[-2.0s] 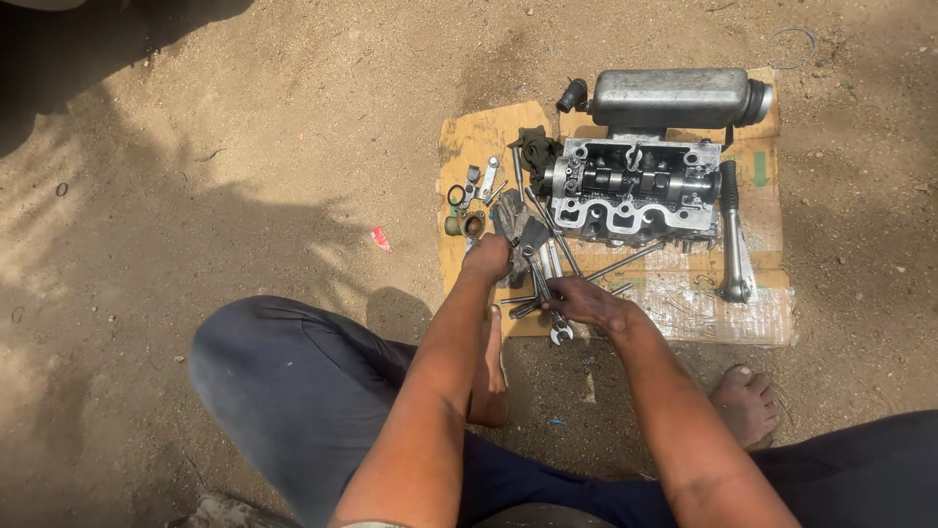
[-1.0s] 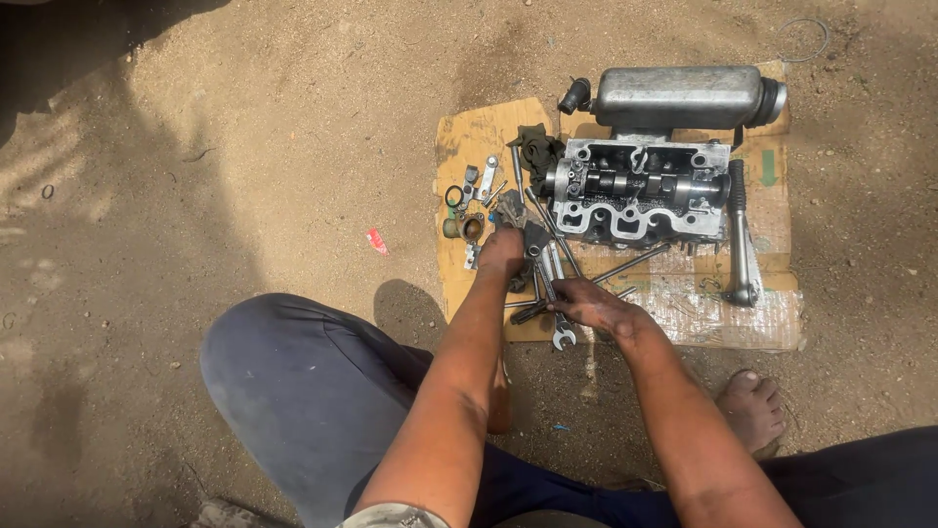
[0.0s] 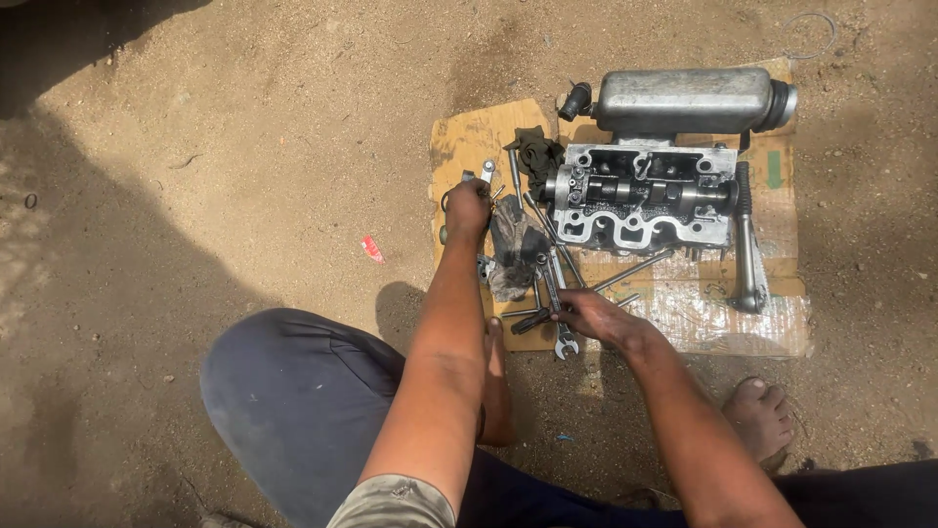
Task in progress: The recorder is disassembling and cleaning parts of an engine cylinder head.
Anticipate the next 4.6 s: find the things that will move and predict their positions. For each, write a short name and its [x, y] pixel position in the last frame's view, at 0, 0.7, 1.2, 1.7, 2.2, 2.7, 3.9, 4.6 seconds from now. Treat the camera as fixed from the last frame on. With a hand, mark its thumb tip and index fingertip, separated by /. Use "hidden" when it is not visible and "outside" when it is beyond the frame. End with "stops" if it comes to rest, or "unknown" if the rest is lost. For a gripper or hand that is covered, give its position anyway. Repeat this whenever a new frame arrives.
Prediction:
long screwdriver with dark handle: [596, 287] [596, 287] [596, 287] [596, 287] [596, 287] [610, 276] [592, 264] [621, 265]
small combination wrench: [553, 296] [553, 285] [552, 292] [588, 292] [656, 277] [673, 278] stops
left hand: [488, 196]/[486, 184] [481, 185]/[487, 171] [522, 179]/[521, 173] [568, 205]/[544, 185] [560, 209]/[550, 206] [586, 288]/[576, 278] [608, 244]/[615, 280] [641, 232]/[643, 248]
right hand: [572, 321]/[551, 297] [583, 285]/[539, 270] [548, 311]/[549, 298] [585, 311]/[582, 304] [670, 293]/[669, 283] [686, 288]/[683, 279] [608, 318]/[603, 320] [659, 320]/[659, 321]

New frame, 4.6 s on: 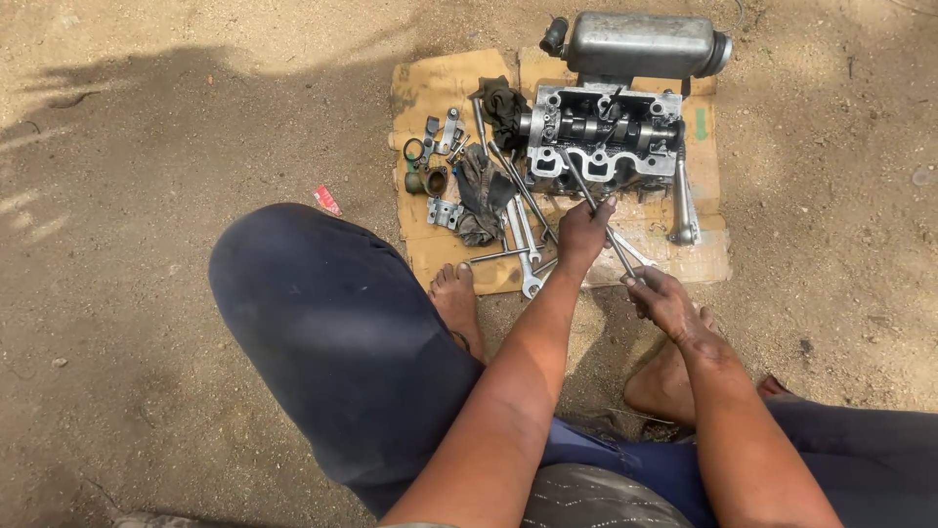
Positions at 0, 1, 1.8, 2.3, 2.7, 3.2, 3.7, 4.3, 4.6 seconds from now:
long screwdriver with dark handle: [604, 223] [616, 218] [615, 214] [617, 216] [614, 213] [616, 209] [662, 215] [697, 169] [667, 150]
left hand: [611, 199]/[610, 217] [605, 182]/[611, 208] [537, 155]/[523, 148] [541, 155]/[524, 118] stops
right hand: [627, 280]/[624, 283] [650, 266]/[643, 255] [655, 268]/[648, 254] [657, 263]/[653, 253] [659, 261]/[655, 250] [658, 250]/[662, 246] [708, 250]/[711, 247] [753, 201]/[749, 202] [714, 174]/[720, 173]

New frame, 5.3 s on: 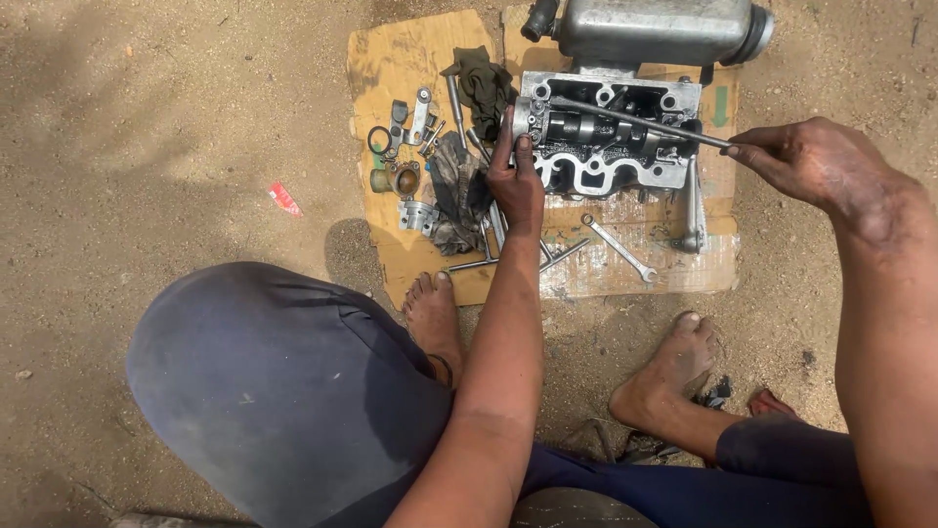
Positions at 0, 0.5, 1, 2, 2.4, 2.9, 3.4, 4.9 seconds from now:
right hand: [742, 159]/[746, 142] [746, 157]/[751, 144] [737, 160]/[744, 148] [729, 170]/[736, 163] [725, 172]/[733, 160] [723, 172]/[730, 159] [718, 173]/[725, 162] [710, 168]/[715, 160]

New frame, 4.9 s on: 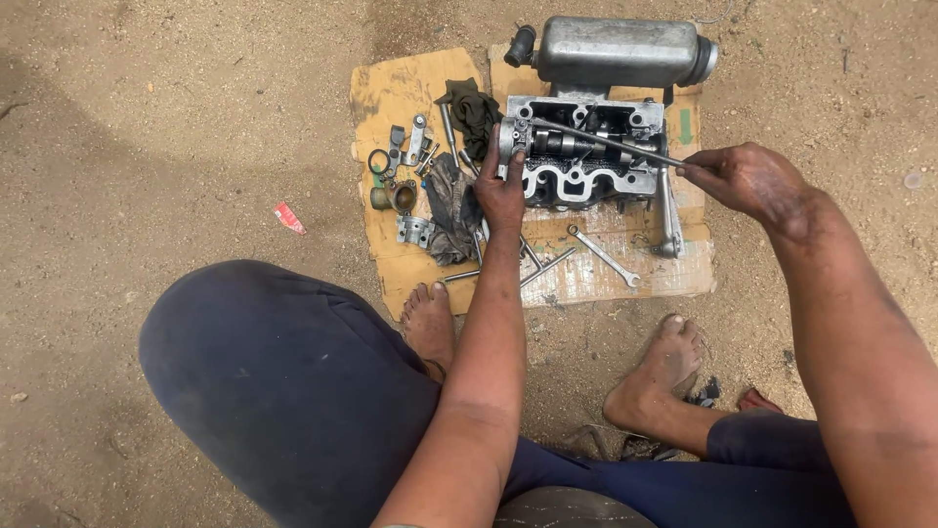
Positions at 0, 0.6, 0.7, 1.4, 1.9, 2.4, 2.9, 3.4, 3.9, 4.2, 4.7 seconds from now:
long screwdriver with dark handle: [638, 151] [667, 169] [679, 180] [603, 235] [612, 229] [611, 231] [620, 225] [619, 225] [611, 228] [606, 230] [595, 251]
right hand: [682, 176]/[687, 170] [710, 199]/[717, 194] [718, 224]/[727, 223] [630, 282]/[636, 277] [641, 276]/[643, 252] [634, 275]/[633, 245] [662, 277]/[666, 259] [660, 271]/[661, 248] [652, 278]/[654, 260] [646, 279]/[650, 263] [617, 311]/[613, 292]

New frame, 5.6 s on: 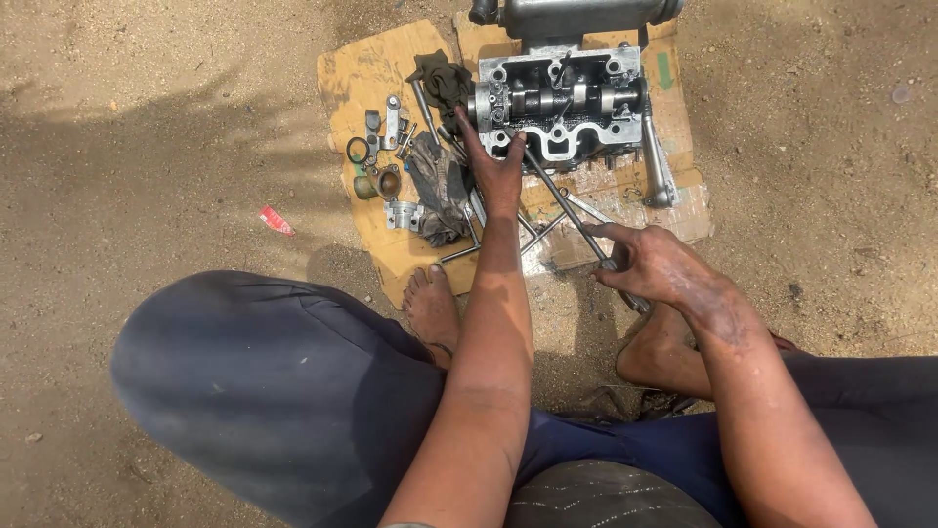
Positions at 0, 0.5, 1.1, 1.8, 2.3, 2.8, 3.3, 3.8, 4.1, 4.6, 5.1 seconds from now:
left hand: [525, 134]/[457, 106] [528, 136]/[481, 157] [535, 143]/[552, 161] [535, 141]/[557, 168] [531, 143]/[551, 171] [528, 143]/[549, 167] [531, 143]/[551, 167] [530, 144]/[552, 171] [529, 145]/[550, 170] [502, 143]/[473, 136] [497, 132]/[481, 121]
right hand: [599, 281]/[585, 225] [602, 273]/[590, 223] [599, 265]/[591, 222] [604, 264]/[604, 230] [598, 259]/[600, 234] [592, 267]/[592, 231] [594, 262]/[597, 229] [597, 255]/[595, 224] [601, 256]/[601, 228] [598, 250]/[601, 225] [594, 267]/[595, 242]

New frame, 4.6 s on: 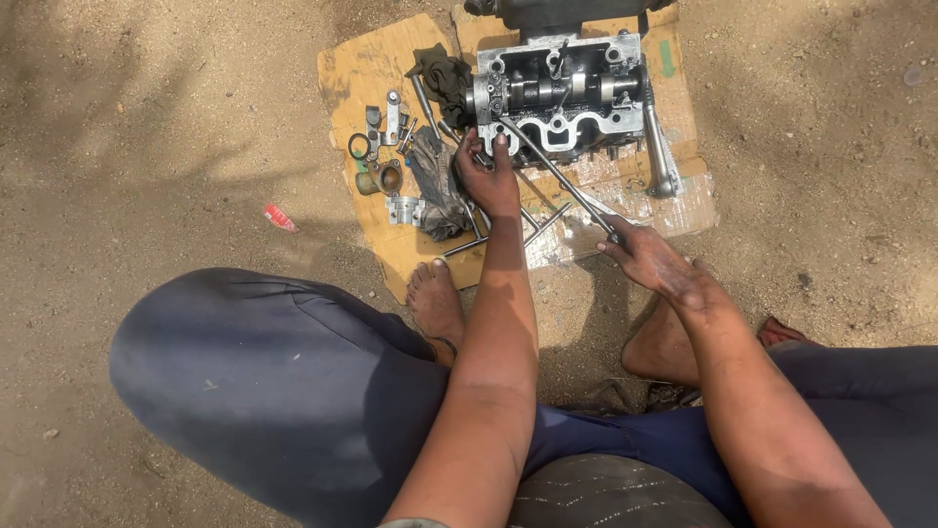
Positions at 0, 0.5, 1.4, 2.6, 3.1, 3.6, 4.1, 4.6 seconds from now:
long screwdriver with dark handle: [576, 195] [575, 202] [575, 199] [568, 192] [560, 184] [556, 193] [594, 194] [576, 198]
left hand: [503, 138]/[474, 131] [498, 127]/[482, 116] [489, 126]/[484, 120] [485, 118]/[478, 110] [480, 118]/[475, 109] [481, 125]/[475, 117] [515, 112]/[509, 107] [507, 116]/[500, 109]
right hand: [601, 243]/[605, 218] [598, 260]/[599, 235] [601, 247]/[602, 249] [595, 241]/[589, 232] [591, 236]/[582, 229] [590, 253]/[585, 245] [619, 248]/[618, 229] [606, 239]/[599, 217]

